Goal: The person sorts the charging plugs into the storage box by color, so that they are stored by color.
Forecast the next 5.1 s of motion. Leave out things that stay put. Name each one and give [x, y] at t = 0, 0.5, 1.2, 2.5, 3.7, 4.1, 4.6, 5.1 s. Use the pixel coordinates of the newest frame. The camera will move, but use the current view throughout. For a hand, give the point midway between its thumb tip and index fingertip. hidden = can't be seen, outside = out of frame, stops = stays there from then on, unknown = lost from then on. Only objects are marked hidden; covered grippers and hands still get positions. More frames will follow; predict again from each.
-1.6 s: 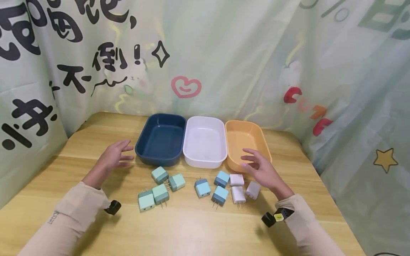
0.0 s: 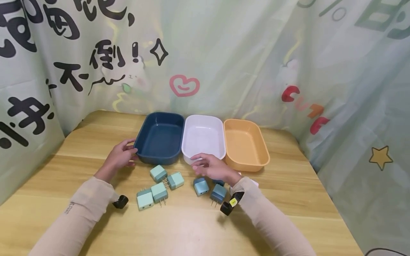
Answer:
mint green charging plug: [176, 181] [176, 181] [175, 180] [175, 176] [170, 162] [169, 158] [168, 152] [167, 146]
right hand: [195, 165] [184, 170] [177, 179] [179, 179] [174, 164] [173, 161] [172, 153] [171, 147]

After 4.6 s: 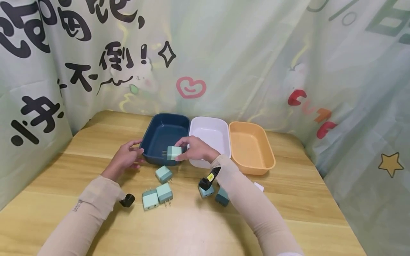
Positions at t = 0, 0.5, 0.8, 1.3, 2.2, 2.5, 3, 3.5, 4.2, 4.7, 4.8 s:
mint green charging plug: [174, 153] [173, 147] [173, 144] [171, 141] [175, 153] stops
right hand: [178, 154] [177, 148] [177, 145] [176, 142] [178, 141] [179, 143] [181, 150] [176, 166] [172, 184] [170, 190] [170, 191]

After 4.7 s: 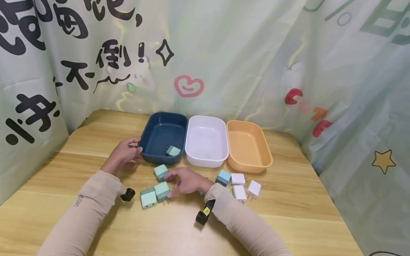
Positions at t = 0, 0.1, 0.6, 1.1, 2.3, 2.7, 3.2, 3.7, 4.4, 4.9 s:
mint green charging plug: [162, 191] [162, 191] [163, 191] [165, 186] [166, 164] [165, 159] [164, 152] [165, 148] [164, 142] [163, 140]
right hand: [169, 189] [168, 190] [170, 193] [172, 188] [173, 167] [172, 162] [171, 155] [171, 150] [169, 144] [169, 142]

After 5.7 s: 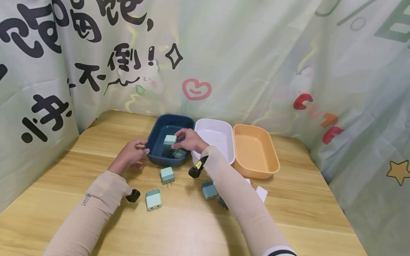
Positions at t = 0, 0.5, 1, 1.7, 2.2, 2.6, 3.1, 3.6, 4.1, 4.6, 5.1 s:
mint green charging plug: [170, 141] [162, 152] stops
right hand: [176, 142] [178, 140] [178, 139] [180, 149] [176, 165] [172, 172] [168, 182] [167, 184] [167, 182] [167, 179] [165, 176]

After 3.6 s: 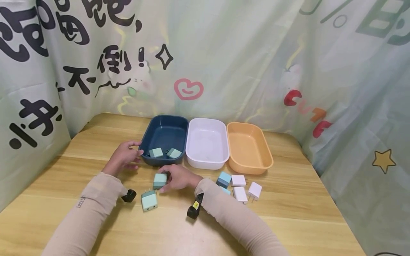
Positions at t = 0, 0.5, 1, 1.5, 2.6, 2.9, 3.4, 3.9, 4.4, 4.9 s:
mint green charging plug: [160, 181] [160, 179] [160, 176] [157, 174] [158, 156] [159, 150] [162, 144] [163, 139] [163, 136] [164, 136]
right hand: [161, 184] [162, 182] [161, 179] [159, 176] [159, 157] [160, 152] [163, 145] [165, 140] stops

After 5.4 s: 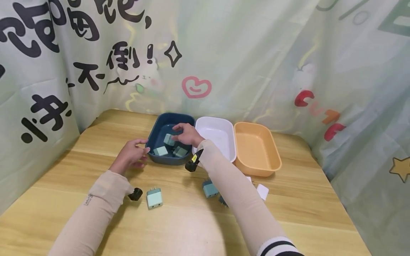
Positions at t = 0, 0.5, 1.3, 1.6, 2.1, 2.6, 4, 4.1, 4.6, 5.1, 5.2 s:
mint green charging plug: [154, 198] [154, 198] [154, 198] [154, 198] [154, 198] [155, 198] [160, 169] [161, 166] [163, 153] [163, 143] [162, 142]
right hand: [174, 133] [177, 137] [169, 164] [164, 182] [159, 198] [158, 201] [164, 171] [165, 168] [166, 154] [166, 144] [166, 143]

